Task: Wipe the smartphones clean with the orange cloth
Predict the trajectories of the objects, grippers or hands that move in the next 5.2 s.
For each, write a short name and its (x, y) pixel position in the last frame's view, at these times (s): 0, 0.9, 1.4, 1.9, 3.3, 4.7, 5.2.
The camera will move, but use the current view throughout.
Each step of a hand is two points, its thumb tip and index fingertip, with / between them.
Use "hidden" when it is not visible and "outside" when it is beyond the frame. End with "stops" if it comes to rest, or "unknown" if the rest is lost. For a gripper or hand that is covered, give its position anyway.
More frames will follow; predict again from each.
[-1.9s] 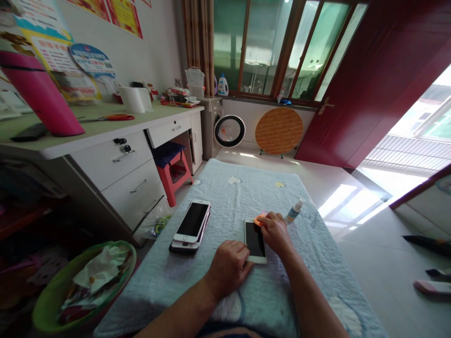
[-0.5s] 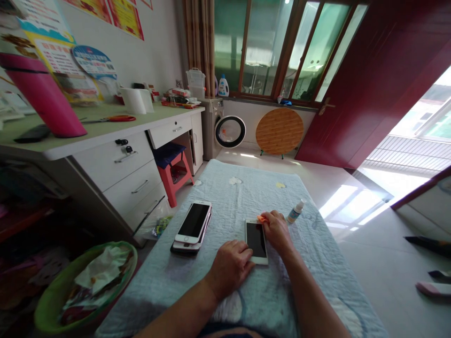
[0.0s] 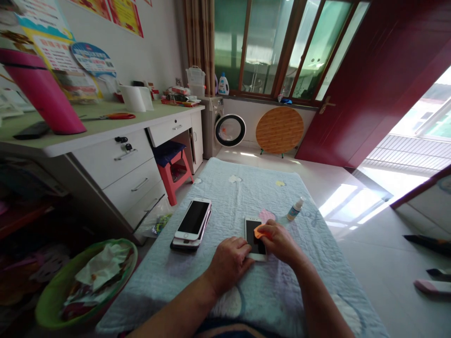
orange cloth: (259, 231) (250, 254) (263, 256) (257, 258) (254, 232) (260, 257) (260, 231)
left hand: (253, 260)/(251, 256) (251, 264)/(254, 244) (249, 261)/(253, 245) (251, 263)/(253, 241) (251, 263)/(251, 236) (249, 261)/(252, 240) (250, 262)/(252, 244)
right hand: (263, 236)/(255, 236) (258, 258)/(249, 263) (270, 262)/(262, 268) (262, 261)/(256, 265) (260, 233)/(252, 236) (264, 261)/(258, 269) (266, 233)/(257, 234)

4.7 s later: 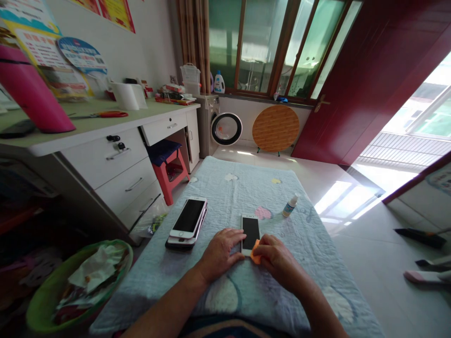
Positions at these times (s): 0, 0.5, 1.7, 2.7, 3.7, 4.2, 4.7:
orange cloth: (256, 253) (256, 228) (241, 249) (258, 221) (263, 223) (265, 246) (266, 265)
left hand: (245, 258)/(248, 237) (246, 258)/(249, 241) (245, 251)/(241, 220) (245, 259)/(249, 241) stops
right hand: (260, 256)/(254, 265) (262, 229)/(253, 230) (245, 247)/(239, 253) (263, 223)/(256, 223) (264, 222)/(262, 229) (266, 246)/(264, 256) (265, 259)/(263, 269)

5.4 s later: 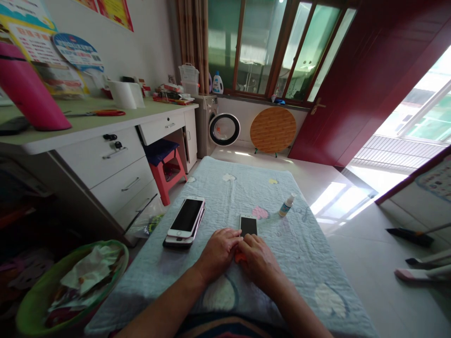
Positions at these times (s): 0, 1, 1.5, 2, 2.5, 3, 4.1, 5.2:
orange cloth: (240, 256) (265, 257) (244, 250) (268, 257) (263, 257) (254, 256) (258, 250) (262, 237)
white smartphone: (249, 235) (249, 235) (249, 235) (249, 235) (246, 231) (234, 228) (240, 232) (245, 237)
left hand: (241, 246)/(248, 241) (244, 261)/(245, 240) (245, 255)/(246, 242) (242, 256)/(245, 240) (248, 259)/(244, 237) (235, 241)/(232, 219) (235, 250)/(241, 232) (244, 261)/(241, 236)
right hand: (241, 255)/(238, 254) (262, 246)/(261, 247) (249, 248)/(245, 253) (268, 248)/(264, 249) (257, 243)/(256, 246) (259, 246)/(255, 245) (260, 239)/(258, 242) (261, 236)/(257, 235)

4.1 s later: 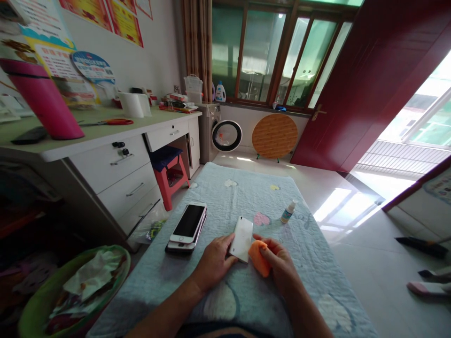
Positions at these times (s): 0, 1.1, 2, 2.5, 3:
orange cloth: (259, 257) (263, 244) (245, 256) (248, 224) (240, 241)
left hand: (236, 257)/(242, 239) (246, 268)/(243, 243) (246, 264)/(244, 246) stops
right hand: (261, 245)/(259, 249) (262, 243)/(258, 242) (251, 256)/(244, 261) (251, 225)/(245, 226) (242, 242)/(237, 247)

